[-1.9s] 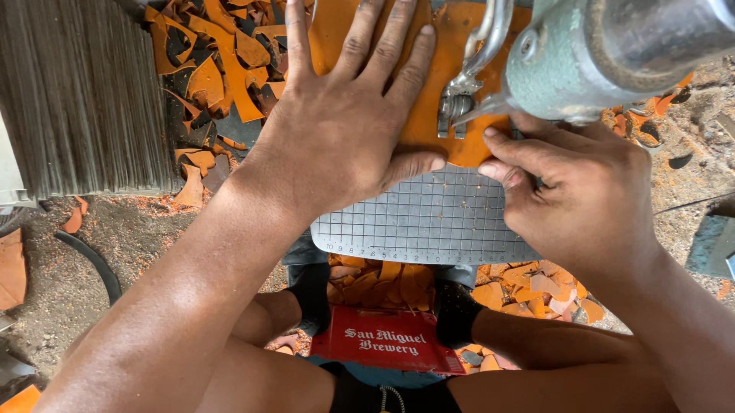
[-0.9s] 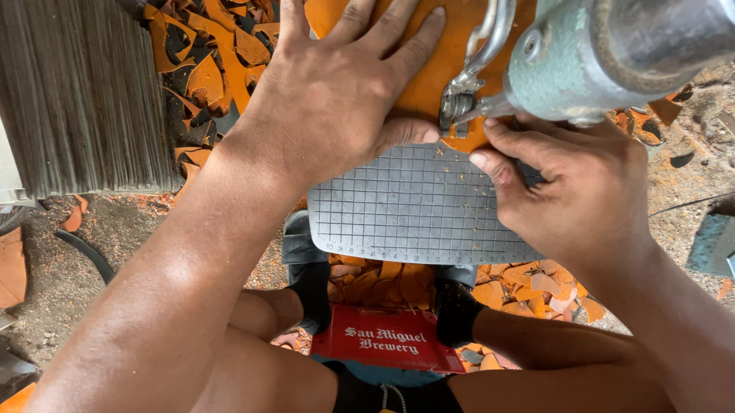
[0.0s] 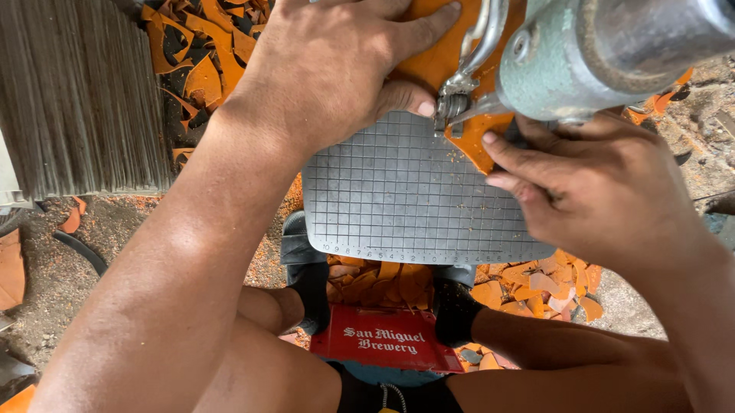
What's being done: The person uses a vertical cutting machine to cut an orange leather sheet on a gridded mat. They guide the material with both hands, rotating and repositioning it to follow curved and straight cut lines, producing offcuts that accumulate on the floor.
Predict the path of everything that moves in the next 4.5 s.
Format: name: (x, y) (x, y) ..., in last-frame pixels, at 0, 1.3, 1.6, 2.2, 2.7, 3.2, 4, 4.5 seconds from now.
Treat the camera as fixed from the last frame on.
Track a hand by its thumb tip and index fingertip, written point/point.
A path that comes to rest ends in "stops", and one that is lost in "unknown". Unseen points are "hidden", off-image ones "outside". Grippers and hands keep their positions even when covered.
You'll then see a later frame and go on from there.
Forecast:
orange leather sheet: (442, 52) (456, 42) hidden hidden hidden hidden hidden hidden
small orange leather piece: hidden hidden (479, 122) (473, 135) (469, 128) (472, 124) (471, 112) (473, 86)
jagged orange leather offcut: hidden hidden (537, 235) (467, 263) (454, 251) (458, 246) (457, 236) (471, 232)
left hand: (428, 107)/(446, 7) (438, 70)/(453, 8) (411, 88)/(395, 33) (419, 177)/(397, 150) (413, 161)/(397, 143) (411, 148)/(398, 134) (410, 138)/(398, 116) (408, 123)/(400, 107)
right hand: (506, 178)/(492, 141) (468, 179)/(487, 124) (455, 187)/(475, 74) (447, 180)/(473, 127) (443, 164)/(471, 114) (455, 154)/(468, 95) (453, 134)/(463, 106) (451, 121)/(477, 93)

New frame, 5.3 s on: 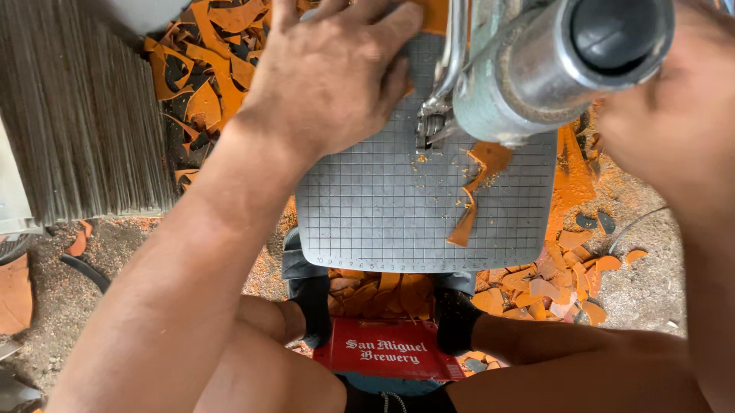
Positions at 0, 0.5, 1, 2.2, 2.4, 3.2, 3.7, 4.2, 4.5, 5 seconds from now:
orange leather sheet: (427, 16) (373, 91) (375, 131) (377, 106) (373, 108) (353, 120) (351, 127) (353, 135) (355, 138) (407, 216)
left hand: (399, 68)/(408, 24) (328, 154)/(349, 71) (341, 222)/(352, 163) (381, 184)/(389, 84) (381, 185)/(385, 94) (411, 187)/(378, 107) (429, 197)/(387, 119) (440, 192)/(385, 122) (443, 187)/(384, 116) (439, 284)/(373, 177)
right hand: (596, 77)/(577, 55) (439, 269)/(449, 232) (463, 193)/(469, 185) (462, 155)/(461, 145) (454, 148)/(464, 132) (469, 118)/(478, 110) (486, 105)/(479, 101) (476, 100)/(479, 86) (483, 88)/(487, 76) (484, 186)/(496, 139)

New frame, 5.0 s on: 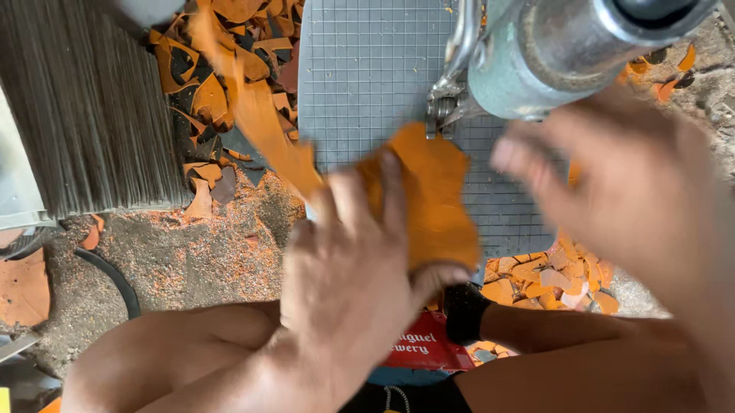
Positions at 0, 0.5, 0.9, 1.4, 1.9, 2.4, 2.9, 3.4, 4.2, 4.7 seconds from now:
orange leather sheet: (419, 201) (443, 230) (421, 208) (417, 202) (423, 194) (429, 190) (435, 180) (437, 170) (441, 152) (444, 145)
left hand: (452, 269)/(384, 162) (377, 274)/(385, 211) (355, 253)/(381, 187) (341, 238)/(380, 176) (358, 249)/(386, 176) (380, 227)/(393, 177) (392, 227)/(397, 170) (393, 224)/(399, 155) (395, 213)/(400, 135) (399, 209)/(396, 126)
right hand: (498, 168)/(511, 120) (453, 327)/(463, 226) (401, 303)/(445, 205) (395, 295)/(440, 198) (410, 287)/(447, 189) (427, 280)/(456, 179) (435, 266)/(460, 166) (442, 258)/(459, 157) (450, 242)/(466, 134) (455, 233)/(466, 110)

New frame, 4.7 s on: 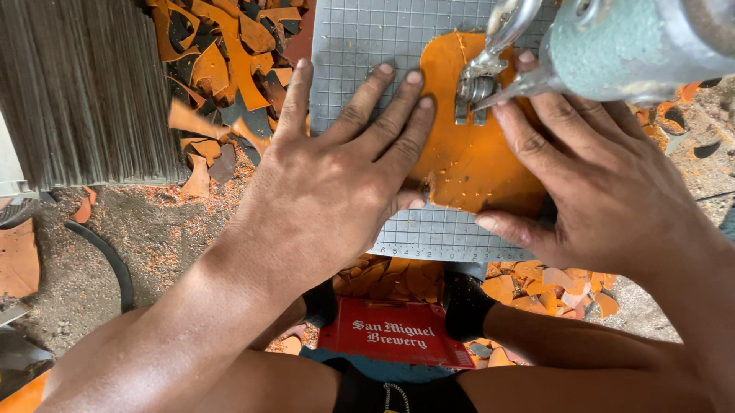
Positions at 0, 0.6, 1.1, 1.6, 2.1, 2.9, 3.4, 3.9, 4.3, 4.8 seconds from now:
orange leather sheet: (477, 135) (482, 123) (481, 108) (461, 95) (442, 91) (428, 78) (441, 75) (441, 84) (422, 87) (422, 73)
left hand: (420, 204)/(424, 110) (437, 197)/(422, 99) (445, 192)/(418, 96) (406, 170)/(406, 97) (372, 157)/(396, 97) (383, 147)/(388, 121) (378, 125)/(379, 105) (417, 164)/(405, 59) (418, 174)/(387, 83) (429, 158)/(391, 78)
right hand: (481, 234)/(504, 96) (509, 214)/(536, 93) (525, 184)/(556, 94) (537, 150)/(569, 84) (541, 117)/(571, 56) (553, 78)/(587, 31) (551, 58)/(582, 26) (536, 53)/(587, 14) (479, 234)/(508, 182) (492, 208)/(509, 166)

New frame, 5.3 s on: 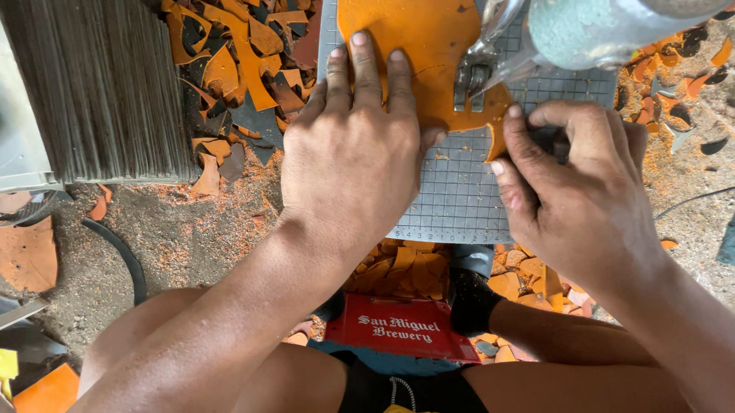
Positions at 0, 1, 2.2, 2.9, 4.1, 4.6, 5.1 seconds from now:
orange leather sheet: (419, 55) (413, 17) (509, 104) (499, 115) (487, 100) stops
long orange leather strip: hidden hidden hidden (417, 119) (418, 115) (418, 114) (417, 104)
left hand: (433, 130)/(391, 50) (433, 98)/(414, 24) (445, 194)/(437, 160) (405, 143)/(417, 114) (413, 140)/(411, 104) (414, 135)/(415, 95) (411, 126)/(414, 78)
right hand: (490, 173)/(509, 131) (504, 135)/(512, 94) (453, 257)/(454, 241) (501, 180)/(525, 96) (496, 148)/(522, 82) (500, 144)/(535, 80) (498, 141)/(531, 80)

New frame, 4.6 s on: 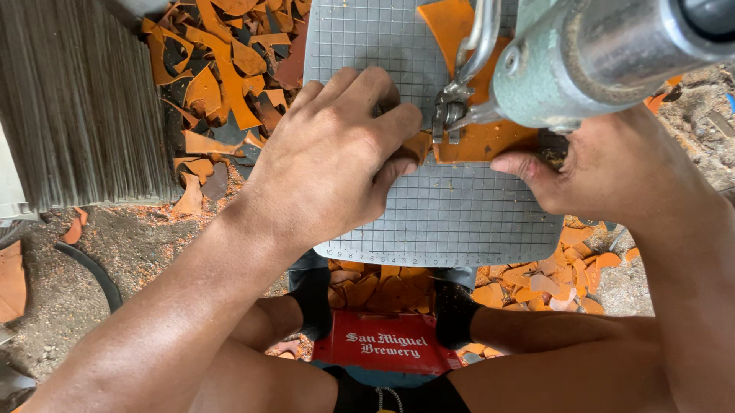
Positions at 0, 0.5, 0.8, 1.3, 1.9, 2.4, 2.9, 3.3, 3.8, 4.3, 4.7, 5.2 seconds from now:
orange leather sheet: (482, 132) (485, 130) (487, 130) (496, 133) (507, 139) (506, 141) (505, 141) (505, 142) (505, 172) (466, 215) (458, 199) (458, 194)
long orange leather strip: (415, 147) (413, 137) (412, 129) (404, 107) (416, 82) (424, 72) (430, 67) (432, 62) (242, 50) hidden hidden hidden
left hand: (411, 168)/(411, 129) (407, 159)/(410, 113) (404, 151)/(404, 105) (401, 132)/(388, 81) (409, 102)/(403, 51) (414, 88)/(419, 32) (418, 78)/(426, 26) (418, 82)/(435, 36) (385, 135)/(363, 106) (459, 291)/(424, 200) (455, 266)/(420, 195) (455, 260)/(418, 193)
right hand: (494, 172)/(525, 110) (491, 169)/(521, 110) (488, 171)/(516, 104) (483, 175)/(500, 105) (463, 182)/(511, 94) (459, 174)/(523, 101) (455, 171)/(530, 100) (455, 167)/(531, 116) (493, 257)/(537, 191) (503, 275)/(497, 233) (519, 242)/(494, 215) (522, 238)/(494, 208)

